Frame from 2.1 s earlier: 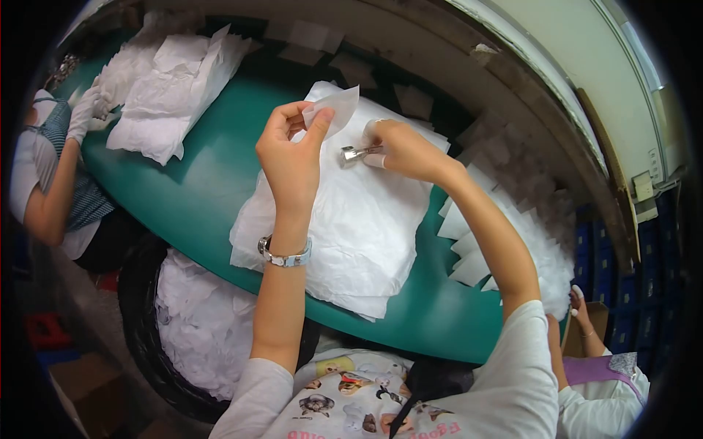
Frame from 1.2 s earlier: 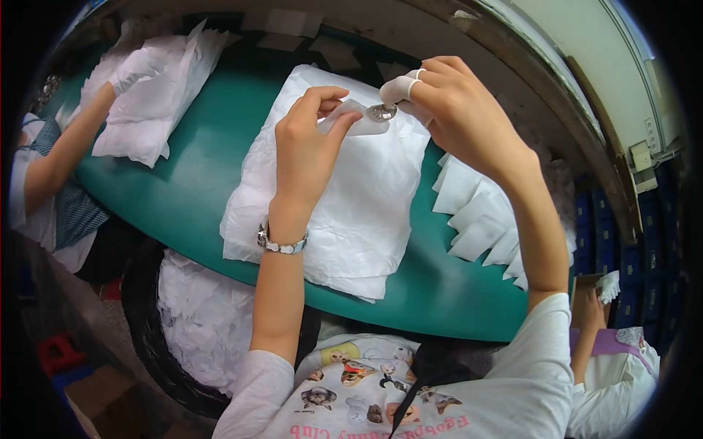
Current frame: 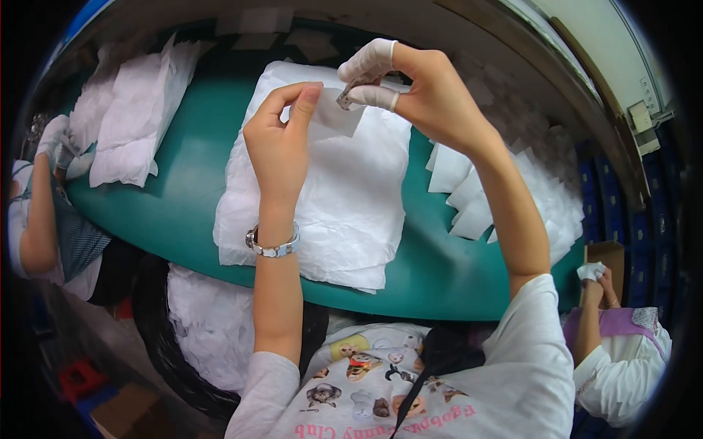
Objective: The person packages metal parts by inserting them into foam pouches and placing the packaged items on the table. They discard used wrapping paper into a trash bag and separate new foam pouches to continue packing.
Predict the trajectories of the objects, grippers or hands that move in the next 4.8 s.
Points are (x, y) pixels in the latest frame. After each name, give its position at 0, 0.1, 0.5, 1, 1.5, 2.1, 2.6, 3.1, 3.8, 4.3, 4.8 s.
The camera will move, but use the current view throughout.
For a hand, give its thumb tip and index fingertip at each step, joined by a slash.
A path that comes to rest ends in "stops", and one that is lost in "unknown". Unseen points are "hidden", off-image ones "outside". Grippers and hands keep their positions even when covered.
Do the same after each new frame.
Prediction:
white foam pouch: (335, 114) (332, 107) (344, 118) (435, 167) (522, 238) (527, 235) (527, 235) (527, 235) hidden hidden hidden
white wrapping paper sheet: (321, 181) (321, 181) (321, 181) (321, 181) (321, 181) (321, 181) (319, 176) (333, 170) (401, 218) (377, 235) (224, 356)
left hand: (314, 90)/(315, 90) (315, 87)/(316, 86) (319, 87)/(322, 85) (321, 88)/(338, 87) (354, 110)/(361, 106) (321, 194)/(291, 157) (281, 178)/(258, 171) (309, 178)/(297, 165) (451, 299)/(438, 204) (418, 278)/(375, 229) (221, 363)/(225, 365)
right hand: (353, 100)/(351, 78) (352, 101)/(350, 82) (349, 86)/(343, 70) (479, 179)/(472, 162) (537, 243)/(542, 230) (438, 237)/(439, 212) (372, 213)/(372, 162) (378, 210)/(387, 145) (446, 213)/(437, 195) (424, 239)/(415, 194) (347, 376)/(308, 369)

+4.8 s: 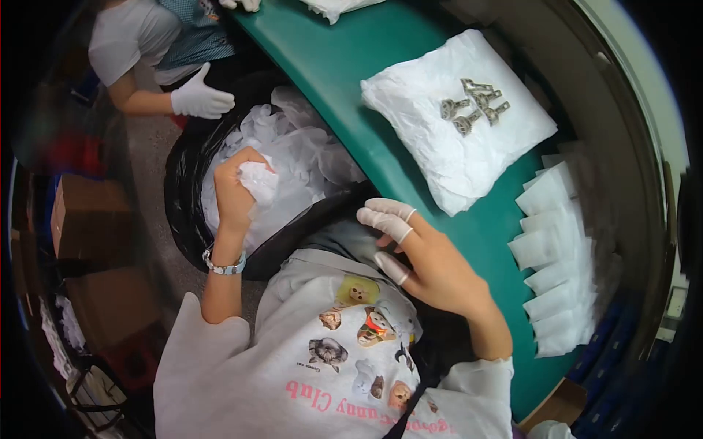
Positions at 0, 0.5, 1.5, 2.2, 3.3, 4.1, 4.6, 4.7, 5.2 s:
white wrapping paper sheet: (258, 181) (342, 208) hidden hidden hidden hidden hidden hidden hidden
bunch of white foam pouches: hidden hidden hidden hidden hidden (568, 105) (544, 101) (544, 104) (547, 92)
left hand: (265, 170)/(268, 173) (325, 213)/(333, 194) (329, 190)/(329, 182) (478, 66)/(465, 69) (513, 41)/(507, 36) (566, 105)/(557, 96) (538, 80)/(537, 96) (536, 88)/(536, 92) (527, 84)/(530, 92)
right hand: (382, 260)/(364, 216) (341, 241)/(338, 236) (333, 237)/(333, 231) (424, 245)/(417, 219) (430, 222)/(426, 202) (559, 191)/(572, 183) (566, 108)/(558, 104) (566, 110)/(559, 105) (604, 124)/(573, 98)

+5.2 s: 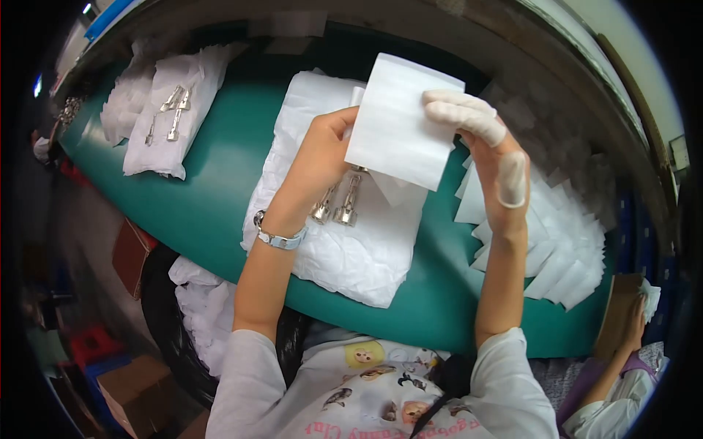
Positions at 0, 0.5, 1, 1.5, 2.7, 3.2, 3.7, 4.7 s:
silver metal hinge: (375, 157) (375, 157) (377, 166) (421, 138) hidden hidden hidden hidden
bunch of white foam pouches: (398, 132) (334, 107) (322, 100) (360, 106) (369, 108) (388, 129) (353, 134) (307, 90)
white foam pouch: (404, 121) (344, 106) (336, 101) (396, 118) (471, 203) (470, 210) stops
white foam pouch: hidden hidden hidden hidden hidden (393, 117) (416, 152) (348, 91)
left hand: (372, 128)/(387, 124) (322, 91)/(319, 92) (332, 99)/(317, 97) (369, 127)/(367, 119) (357, 107)/(359, 86) (386, 130)/(371, 72) (352, 117)/(372, 119) (336, 98)/(319, 95)
right hand: (505, 146)/(436, 120) (415, 131)/(407, 111) (388, 153)/(398, 138) (440, 125)/(443, 115) (487, 202)/(493, 181) (424, 141)/(426, 132) (512, 114)/(461, 123) (352, 165)/(368, 127)

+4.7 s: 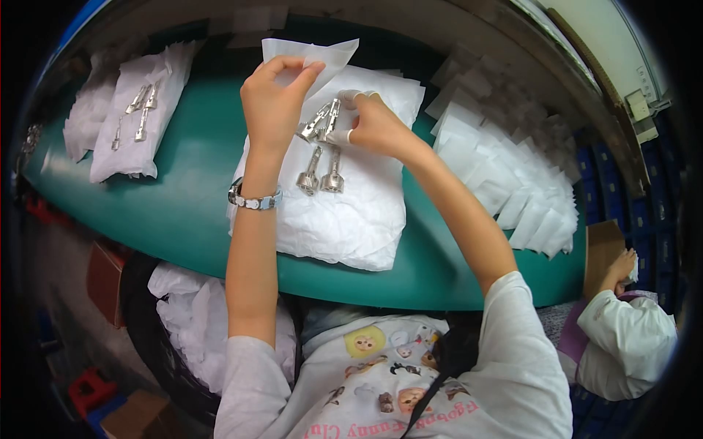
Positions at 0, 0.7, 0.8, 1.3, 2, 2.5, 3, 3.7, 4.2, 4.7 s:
silver metal hinge: (330, 123) (386, 79) (381, 86) hidden hidden hidden hidden hidden hidden hidden
silver metal hinge: (313, 124) (313, 124) (313, 124) (313, 124) (313, 124) (313, 124) (313, 124) (313, 124) (312, 124) (362, 78)
bunch of white foam pouches: (292, 61) (329, 68) (330, 67) (319, 63) (340, 82) (350, 89) (305, 66) (240, 62) (245, 59) (279, 56)
white foam pouch: (328, 64) (361, 86) (362, 86) (351, 89) (524, 211) (517, 211) hidden hidden hidden hidden
white foam pouch: hidden hidden hidden hidden hidden hidden (372, 76) (289, 65) (292, 55) (328, 67)
left hand: (321, 67)/(303, 66) (347, 92)/(338, 85) (350, 93)/(339, 86) (350, 72)/(339, 71) (338, 75)/(335, 67) (356, 85)/(343, 44) (293, 65)/(289, 32) (276, 57)/(269, 64) (286, 56)/(276, 62) (315, 73)/(305, 72)
right hand: (333, 135)/(343, 101) (398, 70)/(398, 61) (390, 74)/(389, 65) (380, 65)/(383, 48) (545, 202)/(544, 200) (530, 178)/(525, 171) (392, 85)/(391, 85) (338, 96)/(345, 80) (317, 129)/(345, 104) (385, 63)/(385, 54)

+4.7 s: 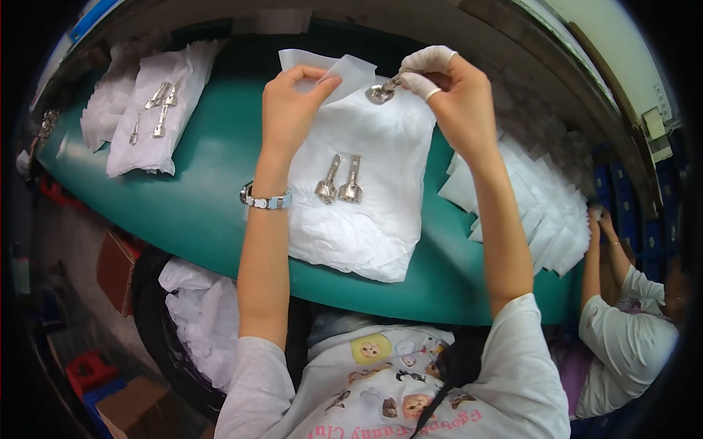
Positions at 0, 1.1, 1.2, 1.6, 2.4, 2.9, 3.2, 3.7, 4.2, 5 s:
silver metal hinge: (350, 181) (350, 181) (350, 181) (350, 181) (350, 181) (350, 182) (359, 185) (393, 153) (437, 126) hidden
bunch of white foam pouches: (301, 63) (312, 58) (312, 55) (333, 76) hidden hidden hidden hidden hidden hidden
white foam pouch: (349, 77) (360, 83) (366, 88) (518, 204) hidden hidden hidden hidden hidden hidden
white foam pouch: hidden hidden hidden hidden (383, 103) (337, 100) (374, 144) (378, 131) (397, 114) (388, 107)
left hand: (337, 82)/(326, 80) (342, 70)/(343, 71) (337, 66)/(344, 66) (335, 67)/(320, 45) (373, 87)/(361, 74) (328, 78)/(323, 65) (367, 137)/(378, 109) (390, 109)/(392, 87) (381, 116)/(370, 109) (388, 98)/(384, 90)
right hand: (407, 76)/(406, 67) (367, 86)/(379, 60) (379, 89)/(388, 67) (531, 204)/(534, 178) (394, 124)/(394, 113) (353, 187)/(360, 154) (363, 178)/(369, 162) (404, 150)/(412, 145) (454, 114)/(451, 106) (415, 105)/(420, 74)

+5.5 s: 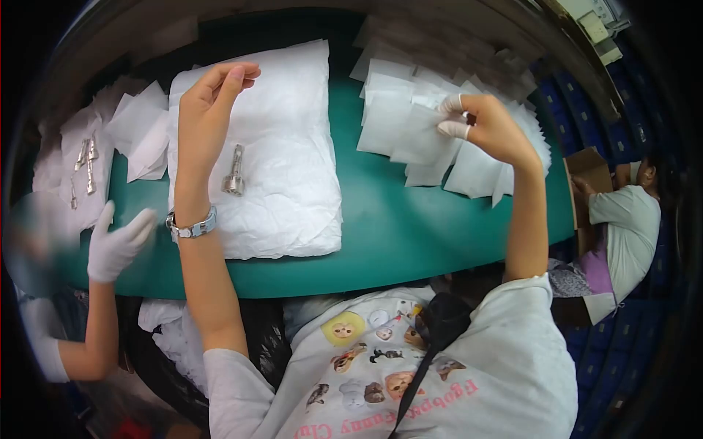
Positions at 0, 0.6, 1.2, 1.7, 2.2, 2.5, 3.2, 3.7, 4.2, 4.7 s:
bunch of white foam pouches: (141, 126) (141, 126) (141, 126) (148, 127) (129, 101) (143, 120) (131, 115) (200, 86) (200, 102) (172, 156)
white foam pouch: hidden hidden hidden hidden hidden hidden hidden (247, 62) (243, 72) (256, 138)
left hand: (241, 69)/(255, 68) (235, 79)/(242, 75) (178, 90)/(182, 85) (137, 130)/(126, 119) (116, 101)/(101, 108) (165, 130)/(156, 132) (121, 125)/(110, 132) (189, 109)/(182, 106) (200, 119)/(143, 125) (172, 179)/(178, 160)
right hand: (443, 128)/(445, 116) (375, 113)/(365, 106) (254, 168)/(238, 141) (262, 166)/(242, 145) (249, 128)/(244, 112) (251, 137)/(245, 123) (258, 154)/(246, 137) (249, 56)/(245, 56) (247, 56)/(231, 70) (277, 99)/(226, 79)

